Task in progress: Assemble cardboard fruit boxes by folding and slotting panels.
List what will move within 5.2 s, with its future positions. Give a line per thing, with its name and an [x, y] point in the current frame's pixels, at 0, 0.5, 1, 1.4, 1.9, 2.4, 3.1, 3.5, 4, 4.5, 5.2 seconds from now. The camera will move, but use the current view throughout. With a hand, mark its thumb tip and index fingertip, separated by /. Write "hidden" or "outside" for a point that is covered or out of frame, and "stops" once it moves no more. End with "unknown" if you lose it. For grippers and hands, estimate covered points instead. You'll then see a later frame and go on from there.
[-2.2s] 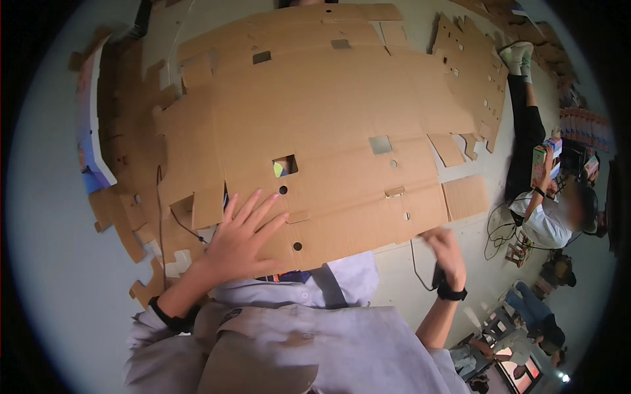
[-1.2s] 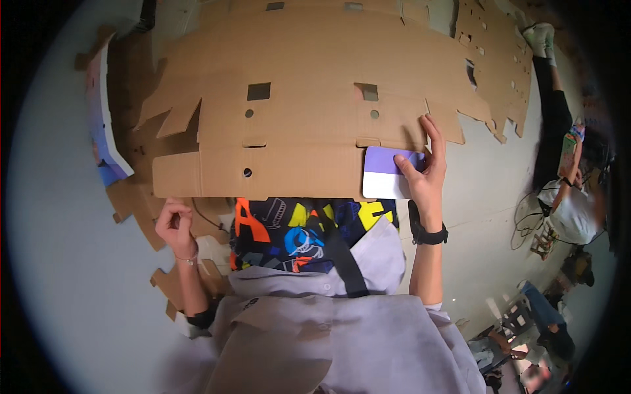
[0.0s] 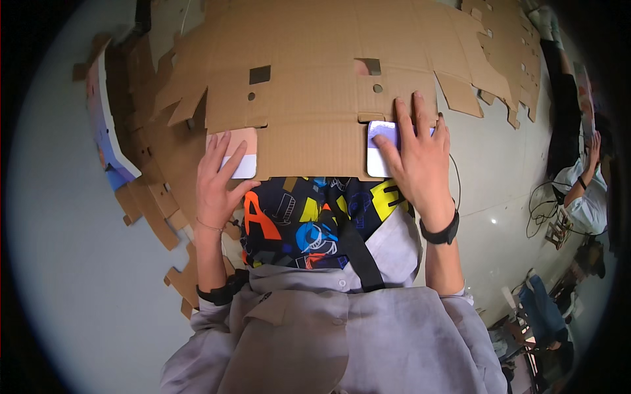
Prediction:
die-cut cardboard fruit box blank with peach print: [315, 41] [318, 42] [308, 30] [319, 35] [314, 30] [314, 32] [310, 35] [305, 84] [309, 92] [309, 78] [307, 56]
left hand: [258, 182]/[245, 142] [254, 162]/[243, 137] [262, 57]/[246, 70] [261, 68]/[249, 86] [285, 104]/[280, 61] [257, 95]/[276, 63] [246, 90]/[266, 76] [253, 194]/[269, 163] [264, 203]/[270, 174] [281, 143]/[252, 127] [258, 61]/[227, 65]
right hand: [383, 139]/[403, 106] [349, 151]/[370, 118] [339, 44]/[359, 58] [349, 93]/[364, 56] [389, 99]/[372, 55] [380, 85]/[369, 53] [390, 79]/[387, 59] [399, 177]/[390, 148] [386, 186]/[385, 161] [345, 131]/[397, 124] [352, 16]/[375, 14]

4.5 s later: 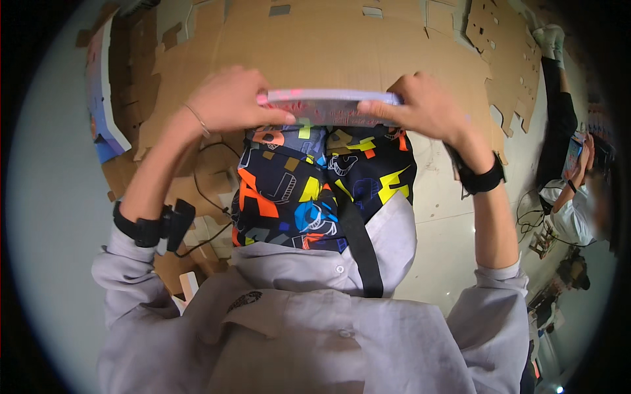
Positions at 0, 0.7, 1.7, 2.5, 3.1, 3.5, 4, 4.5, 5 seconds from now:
die-cut cardboard fruit box blank with peach print: [325, 57] [328, 35] outside [319, 14] [320, 19] [322, 20] [324, 23] [325, 25] [326, 19]
left hand: [288, 118]/[259, 100] [282, 31]/[245, 34] outside [291, 61]/[263, 37] [280, 71]/[278, 53] [274, 73]/[266, 59] [266, 82]/[267, 76] [268, 93]/[271, 81] [292, 69]/[272, 53]
right hand: [357, 111]/[403, 113] [380, 4]/[394, 9] outside [395, 70]/[405, 45] [383, 66]/[390, 51] [374, 68]/[389, 59] [380, 80]/[386, 75] [355, 96]/[388, 94] [340, 32]/[382, 47]

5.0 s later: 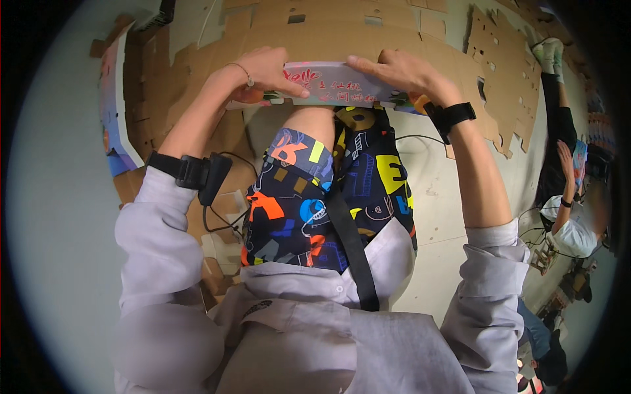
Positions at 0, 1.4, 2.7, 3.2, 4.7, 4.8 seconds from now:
die-cut cardboard fruit box blank with peach print: [333, 51] [330, 40] [340, 34] [347, 36] [321, 96] [322, 99]
left hand: [301, 99]/[282, 81] [275, 74]/[319, 54] [315, 57]/[348, 45] [301, 71]/[335, 44] [252, 154]/[284, 126] [253, 156]/[286, 129]
right hand: [346, 66]/[385, 78] [355, 59]/[374, 73] [392, 97]/[392, 70] [399, 78]/[383, 51] [401, 163]/[385, 122] [407, 166]/[390, 125]

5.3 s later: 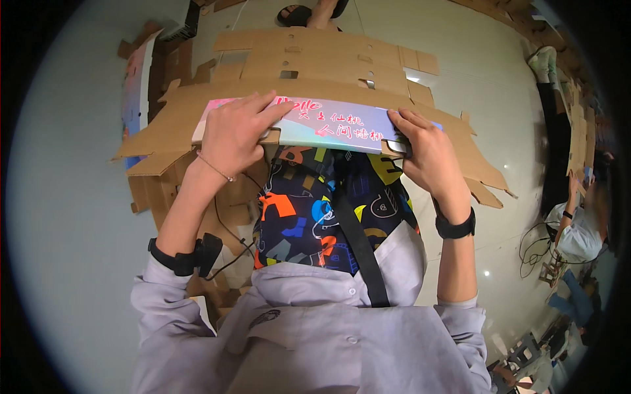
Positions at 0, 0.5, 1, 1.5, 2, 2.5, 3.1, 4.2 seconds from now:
left hand: [254, 130]/[286, 104] [259, 136]/[291, 109] [271, 133]/[298, 110] [287, 140]/[305, 112] [221, 188]/[219, 176] [183, 123]/[187, 123] [184, 124]/[190, 125] [264, 114]/[251, 91]
right hand: [412, 151]/[396, 116] [412, 146]/[395, 110] [399, 147]/[386, 117] [395, 149]/[393, 121] [401, 155]/[393, 124] [399, 161]/[389, 130] [418, 201]/[420, 187] [450, 140]/[449, 137]

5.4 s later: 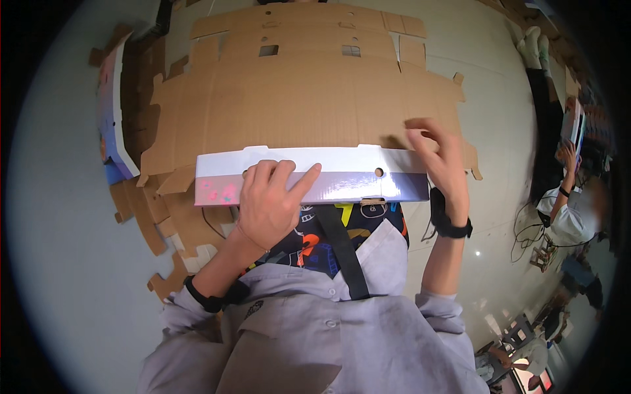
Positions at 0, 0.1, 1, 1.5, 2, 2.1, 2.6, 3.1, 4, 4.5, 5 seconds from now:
die-cut cardboard fruit box blank with peach print: [310, 100] [310, 98] [317, 101] [316, 93] [314, 107] [317, 120] [314, 193] [309, 185] stops
left hand: [292, 196]/[318, 166] [296, 196]/[313, 169] [260, 256]/[268, 213] [274, 245]/[278, 210] [273, 273]/[296, 243] [271, 288]/[295, 262] [261, 358]/[288, 334] [184, 56]/[178, 52] [214, 84]/[196, 82] [256, 117]/[256, 83] [255, 115]/[256, 79]
right hand: [413, 131]/[415, 137] [387, 141]/[397, 145] [388, 238]/[381, 208] [477, 214]/[466, 216] [498, 132]/[499, 116] [495, 89]/[491, 71] [383, 51]/[398, 58] [403, 47]/[416, 46] [410, 78]/[429, 76] [370, 113]/[371, 81] [372, 119]/[373, 87]

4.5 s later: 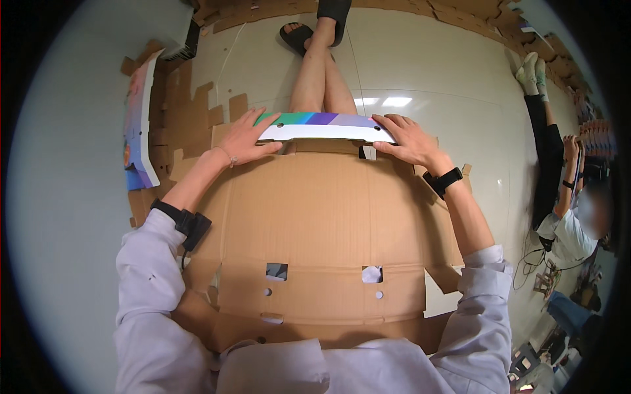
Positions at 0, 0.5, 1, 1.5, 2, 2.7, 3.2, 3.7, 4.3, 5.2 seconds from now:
die-cut cardboard fruit box blank with peach print: [321, 209] [321, 210] [324, 208] [324, 210] [318, 220] [323, 215] [317, 223] [320, 239] [314, 254] [305, 220]
left hand: [275, 145]/[276, 114] [275, 143]/[277, 110] [271, 154]/[273, 131] [271, 148]/[275, 132] [275, 147]/[294, 123] [269, 143]/[281, 129] [267, 160]/[266, 145] [285, 168]/[287, 167] [291, 205]/[285, 178] [262, 117]/[264, 121]
right hand: [375, 145]/[377, 117] [377, 151]/[378, 122] [375, 159]/[372, 140] [377, 158]/[371, 142] [377, 158]/[357, 129] [366, 152]/[361, 139] [357, 167]/[351, 141] [338, 167]/[350, 174] [350, 188]/[360, 182] [360, 226]/[371, 175]

